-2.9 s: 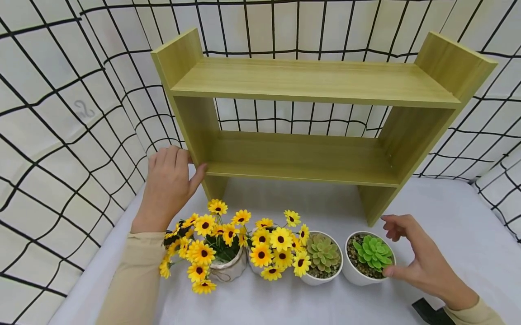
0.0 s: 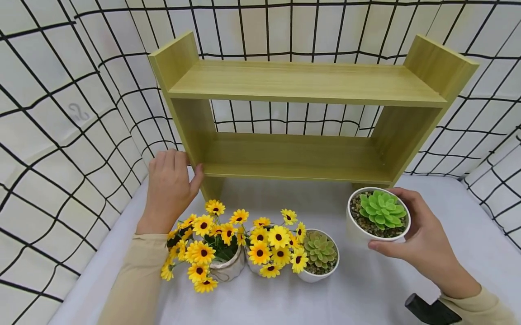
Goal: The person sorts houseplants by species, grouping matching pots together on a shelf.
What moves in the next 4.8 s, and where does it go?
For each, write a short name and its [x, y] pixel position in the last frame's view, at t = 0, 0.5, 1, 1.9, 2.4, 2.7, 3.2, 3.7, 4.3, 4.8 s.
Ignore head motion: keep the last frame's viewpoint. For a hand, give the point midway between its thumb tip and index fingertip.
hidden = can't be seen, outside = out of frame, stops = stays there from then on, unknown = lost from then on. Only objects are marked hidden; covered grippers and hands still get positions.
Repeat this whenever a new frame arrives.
bright green succulent in white pot: [378, 218] [397, 182] [418, 141] [422, 57] [389, 56] [380, 54] [377, 54] [354, 52] [315, 48] [287, 46]
right hand: [366, 217] [386, 184] [411, 139] [414, 49] [380, 47] [370, 43] [373, 62] [352, 59] [313, 53] [287, 50]

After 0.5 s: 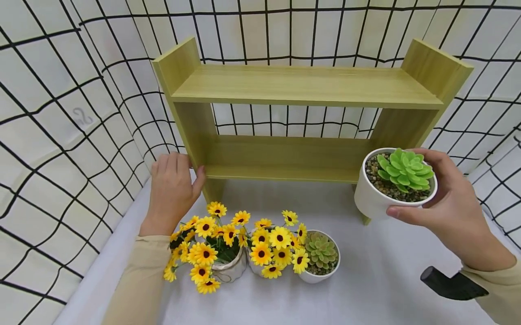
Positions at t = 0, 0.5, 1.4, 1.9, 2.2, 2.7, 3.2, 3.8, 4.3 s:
bright green succulent in white pot: [396, 182] [415, 142] [417, 61] [386, 60] [377, 58] [374, 58] [351, 56] [314, 53] [286, 50]
right hand: [385, 184] [408, 140] [410, 53] [377, 51] [367, 47] [370, 65] [350, 63] [312, 58] [286, 55]

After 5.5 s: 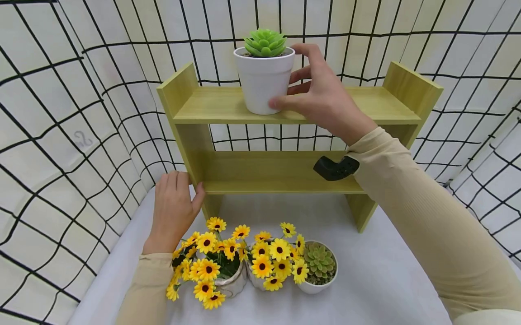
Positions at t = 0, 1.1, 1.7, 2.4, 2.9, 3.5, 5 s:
bright green succulent in white pot: [264, 73] [231, 73] [211, 72] [205, 72] stops
right hand: [269, 75] [239, 76] [218, 76] [236, 72] [272, 107] [296, 176] [312, 252]

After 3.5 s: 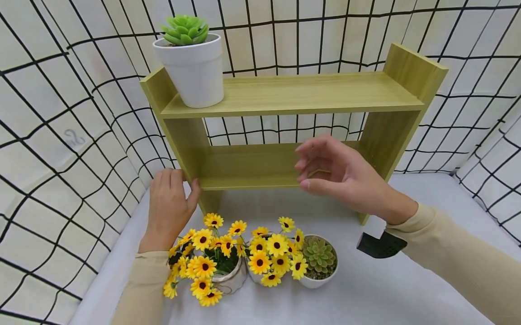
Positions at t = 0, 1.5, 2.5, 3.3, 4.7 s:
olive green succulent in white pot: [317, 261] [317, 261] [318, 259] [320, 258] [328, 232]
right hand: [290, 170] [311, 247] [306, 256] [308, 256] [319, 232]

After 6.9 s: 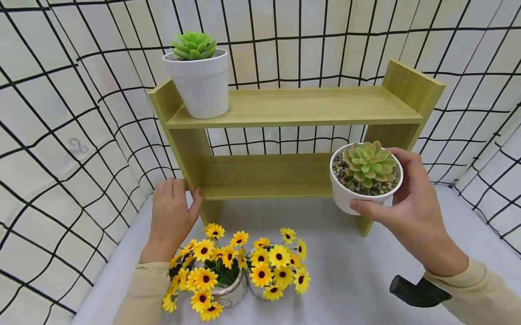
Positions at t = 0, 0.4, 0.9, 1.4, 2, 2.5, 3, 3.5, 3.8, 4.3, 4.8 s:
olive green succulent in white pot: [365, 177] [374, 158] [389, 126] [396, 94] [386, 80] [381, 77] [379, 77] [372, 73] [370, 70] [365, 67] [366, 66]
right hand: [354, 179] [363, 160] [378, 130] [384, 97] [376, 76] [373, 70] [371, 71] [363, 69] [360, 67] [352, 64] [354, 63]

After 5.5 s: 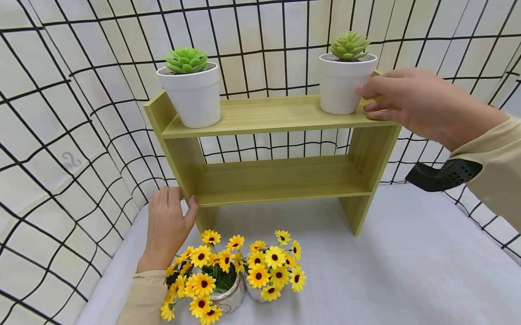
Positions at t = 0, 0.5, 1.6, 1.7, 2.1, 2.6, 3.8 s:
right hand: [345, 97] [364, 109] [329, 205] [326, 211] [316, 223] [306, 229] [292, 240]

